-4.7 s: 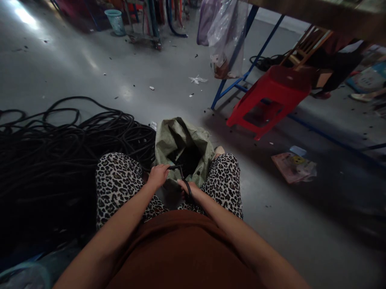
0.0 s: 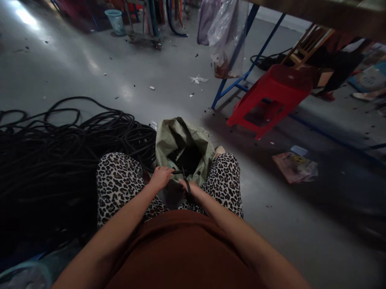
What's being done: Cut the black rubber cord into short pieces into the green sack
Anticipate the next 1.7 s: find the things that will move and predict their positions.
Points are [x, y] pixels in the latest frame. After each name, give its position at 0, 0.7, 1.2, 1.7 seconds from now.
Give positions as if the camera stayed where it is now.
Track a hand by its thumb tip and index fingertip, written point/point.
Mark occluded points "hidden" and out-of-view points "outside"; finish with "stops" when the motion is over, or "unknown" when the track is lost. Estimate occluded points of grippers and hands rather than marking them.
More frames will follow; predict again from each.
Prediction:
left hand: [171, 175]/[174, 173] [168, 173]/[171, 169] [167, 172]/[170, 169] [167, 170]/[169, 167]

